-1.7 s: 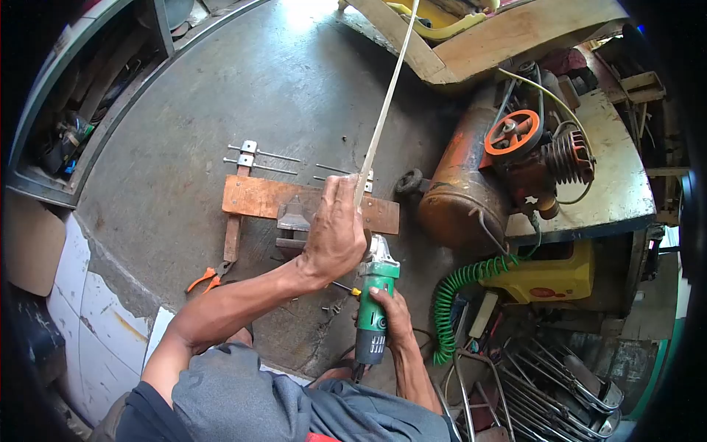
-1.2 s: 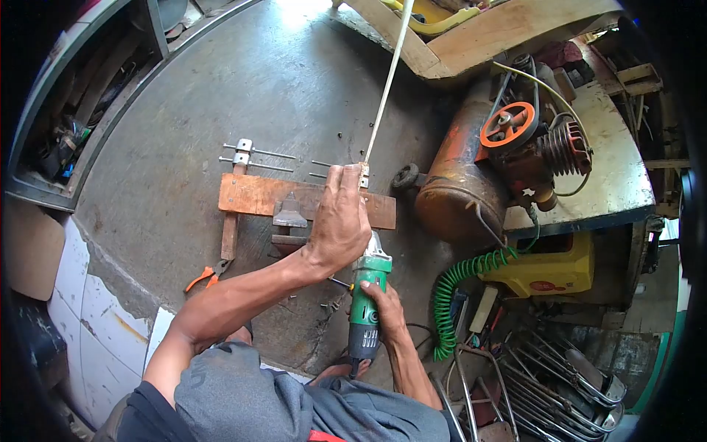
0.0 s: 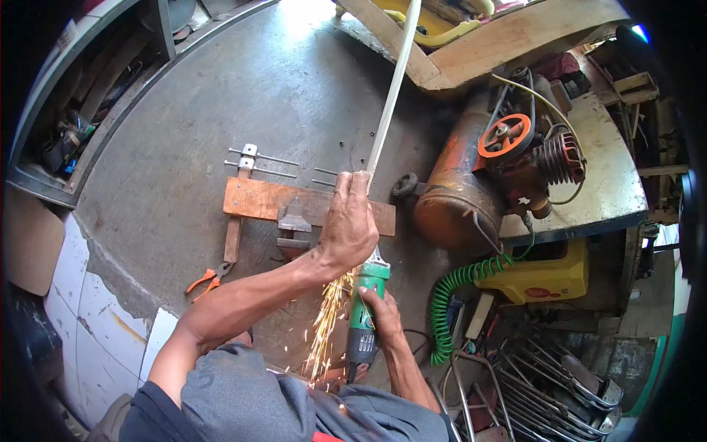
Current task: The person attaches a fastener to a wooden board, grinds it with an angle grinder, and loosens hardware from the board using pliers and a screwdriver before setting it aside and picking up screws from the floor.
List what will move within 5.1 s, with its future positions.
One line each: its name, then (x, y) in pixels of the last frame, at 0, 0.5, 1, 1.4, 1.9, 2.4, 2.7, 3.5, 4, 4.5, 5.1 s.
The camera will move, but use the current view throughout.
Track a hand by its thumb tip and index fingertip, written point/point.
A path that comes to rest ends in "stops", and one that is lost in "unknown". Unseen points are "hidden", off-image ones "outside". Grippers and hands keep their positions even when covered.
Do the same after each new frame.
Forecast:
light plywood board: (390, 108) (390, 108) (356, 125) (329, 127) (276, 146) (293, 138) stops
green angle grinder: (366, 306) (365, 307) (384, 309) (404, 316) (407, 312) (403, 285) (382, 267) (380, 264) (379, 262) stops
left hand: (364, 204)/(366, 178) (365, 205)/(366, 177) (320, 185)/(316, 162) (261, 187)/(262, 171) (227, 202)/(232, 194) (261, 196)/(252, 168) stops
right hand: (364, 289)/(360, 287) (363, 290)/(361, 291) (385, 302)/(374, 305) (410, 311)/(392, 313) (417, 311)/(392, 311) (390, 302)/(417, 282) (377, 293)/(405, 262) (375, 292)/(404, 258) (375, 290)/(403, 254) stops

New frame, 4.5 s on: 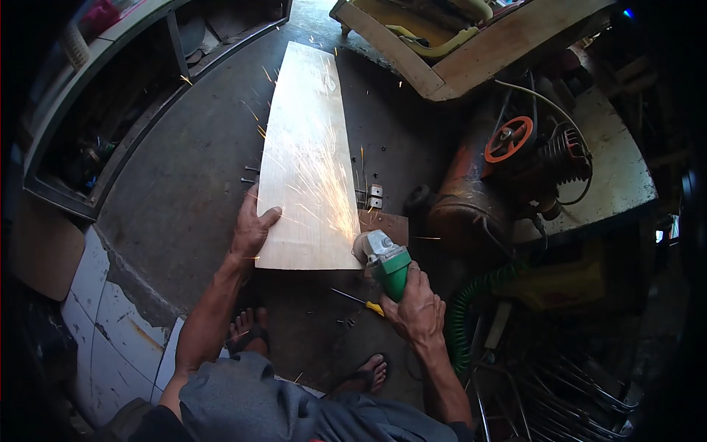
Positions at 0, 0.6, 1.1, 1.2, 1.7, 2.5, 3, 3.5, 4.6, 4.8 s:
light plywood board: (307, 151) (308, 152) (307, 152) (307, 152) (309, 155) (315, 158) (315, 158) (315, 158) (316, 152) (286, 111)
green angle grinder: (390, 269) (390, 267) (391, 264) (392, 264) (420, 306) (434, 318) (430, 318) (435, 320) (429, 309) (429, 310)
left hand: (278, 209)/(269, 183) (279, 211)/(272, 184) (278, 211)/(271, 184) (279, 210)/(272, 182) (269, 213)/(256, 192) (376, 374)/(402, 363) (377, 374)/(401, 362) (394, 382)/(411, 354) (280, 253)/(307, 225) (259, 244)/(254, 223)
right hand: (386, 297)/(412, 263) (386, 295)/(414, 260) (386, 293)/(413, 260) (386, 292)/(413, 260) (405, 308)/(421, 299) (420, 303)/(406, 307) (415, 304)/(398, 308) (419, 305)/(398, 305) (415, 302)/(418, 300) (412, 306)/(427, 303)

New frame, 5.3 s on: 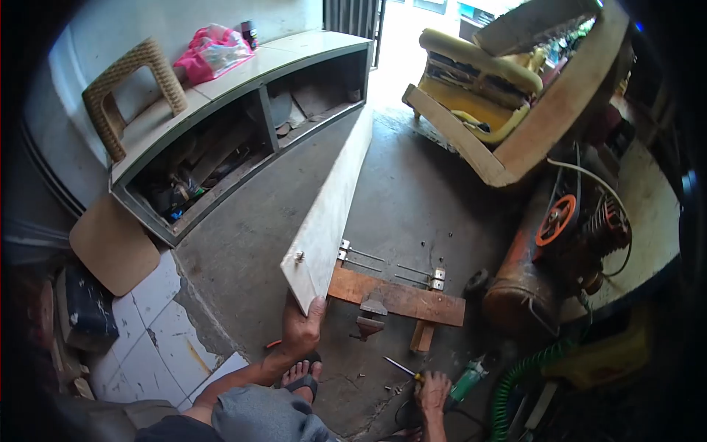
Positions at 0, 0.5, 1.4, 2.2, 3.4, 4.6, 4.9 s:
light plywood board: (331, 210) (346, 205) (347, 209) (344, 212) (341, 212) (349, 214) (358, 212)
yellow-handled screwdriver: (414, 375) (417, 320) (392, 311) (397, 312) (393, 310) (397, 315) (392, 326)
left hand: (315, 297)/(308, 279) (325, 304)/(318, 276) (327, 312)/(320, 278) (325, 309)/(317, 278) (327, 307)/(312, 281) (329, 309)/(319, 285) (335, 310)/(332, 294)
right hand: (418, 386)/(426, 373) (432, 338)/(433, 319) (409, 323)/(403, 305) (416, 325)/(409, 309) (411, 322)/(404, 306) (403, 326)/(408, 309) (391, 333)/(387, 329)

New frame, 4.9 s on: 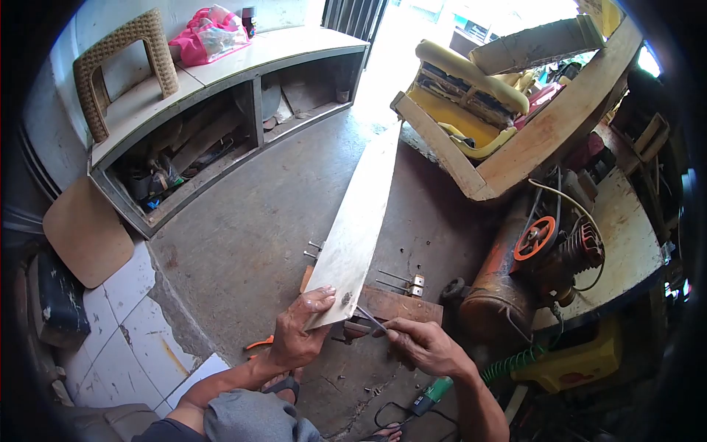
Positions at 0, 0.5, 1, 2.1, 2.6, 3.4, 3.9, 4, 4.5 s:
light plywood board: (359, 221) (360, 224) (367, 225) (366, 243) (370, 238) stops
yellow-handled screwdriver: (391, 333) (388, 331) (402, 333) (454, 329) (405, 311) (441, 291) (405, 302) (415, 300) (402, 296)
left hand: (331, 316)/(330, 301) (330, 317)/(331, 301) (330, 322)/(333, 307) (330, 334)/(352, 321) (341, 334)/(351, 323) (341, 329)/(353, 318) (348, 320)/(360, 309) stops
right hand: (389, 339)/(383, 335) (386, 330)/(384, 312) (373, 330)/(372, 307) (470, 316)/(470, 309) (411, 309)/(414, 301) (441, 287)/(450, 280) (407, 298)/(411, 295) (410, 295)/(416, 291) (399, 299)/(404, 294)

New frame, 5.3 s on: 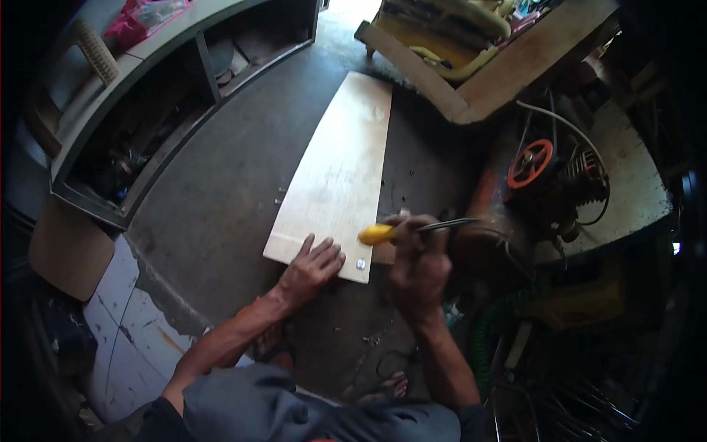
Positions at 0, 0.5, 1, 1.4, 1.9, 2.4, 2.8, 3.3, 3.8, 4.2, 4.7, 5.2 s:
light plywood board: (339, 173) (339, 173) (339, 173) (339, 173) (339, 173) (342, 166) (333, 151) (336, 148) (335, 149) (332, 148) stops
yellow-handled screwdriver: (407, 230) (382, 247) (410, 233) (383, 234) (383, 230) (443, 256) (377, 280) (360, 276) (359, 287) (356, 277) (353, 279) (343, 281)
left hand: (331, 270)/(341, 256) (328, 266)/(341, 252) (329, 268)/(342, 253) (330, 268)/(340, 254) (331, 265)/(342, 252) (320, 261)/(333, 244) (283, 250)/(299, 219) (285, 244)/(291, 222) (286, 247)/(293, 227) (284, 248)/(291, 229) (287, 253)/(291, 230) (291, 256)/(300, 232)
right hand: (398, 230)/(404, 224) (379, 248)/(382, 240) (395, 232)/(398, 229) (378, 239)/(384, 232) (383, 236)/(384, 230) (452, 244)/(439, 242) (380, 283)/(375, 269) (358, 277)/(352, 260) (353, 274)/(333, 278) (349, 276)/(348, 264) (346, 277)/(339, 264) (335, 280)/(327, 268)

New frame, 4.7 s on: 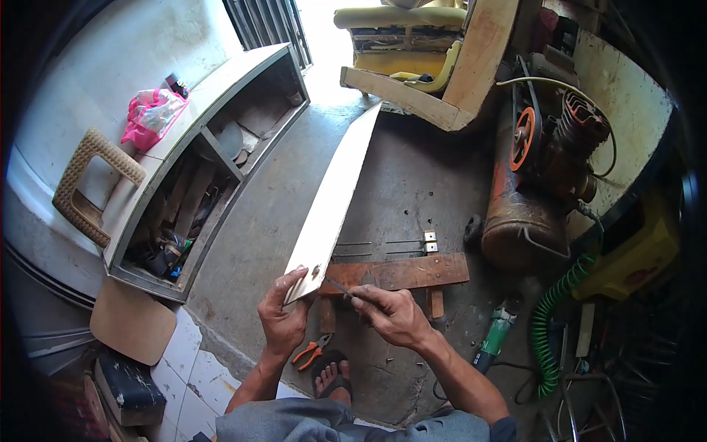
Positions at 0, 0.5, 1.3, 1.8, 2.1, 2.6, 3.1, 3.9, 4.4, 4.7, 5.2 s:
light plywood board: (334, 197) (332, 196) (352, 222) (352, 222) (352, 222) (307, 233) (308, 238) (301, 230) stops
yellow-handled screwdriver: (367, 304) (359, 308) (426, 323) (418, 328) (422, 318) (345, 286) (348, 287) (371, 316) (380, 354) (376, 370) (340, 334)
orange-handled pliers: (312, 351) (312, 351) (312, 351) (311, 347) (310, 363) (269, 356) (273, 352) (266, 340) (262, 335) (256, 330) (255, 328)
left hand: (307, 293)/(304, 273) (308, 294)/(308, 273) (285, 362)/(279, 354) (313, 363)/(307, 350) (313, 378)/(314, 378) (300, 381)/(311, 371) (301, 371)/(315, 366) (280, 362)/(298, 359) (276, 357)/(292, 353) (273, 351)/(286, 353) (270, 350)/(273, 362)
right hand: (358, 303)/(352, 293) (349, 308)/(344, 299) (421, 317)/(421, 328) (412, 322)/(414, 328) (398, 287)/(403, 303) (319, 274)/(327, 281) (323, 277)/(333, 282) (352, 299)/(351, 308) (363, 349)/(364, 352) (366, 376)/(363, 358) (346, 342)/(335, 327)

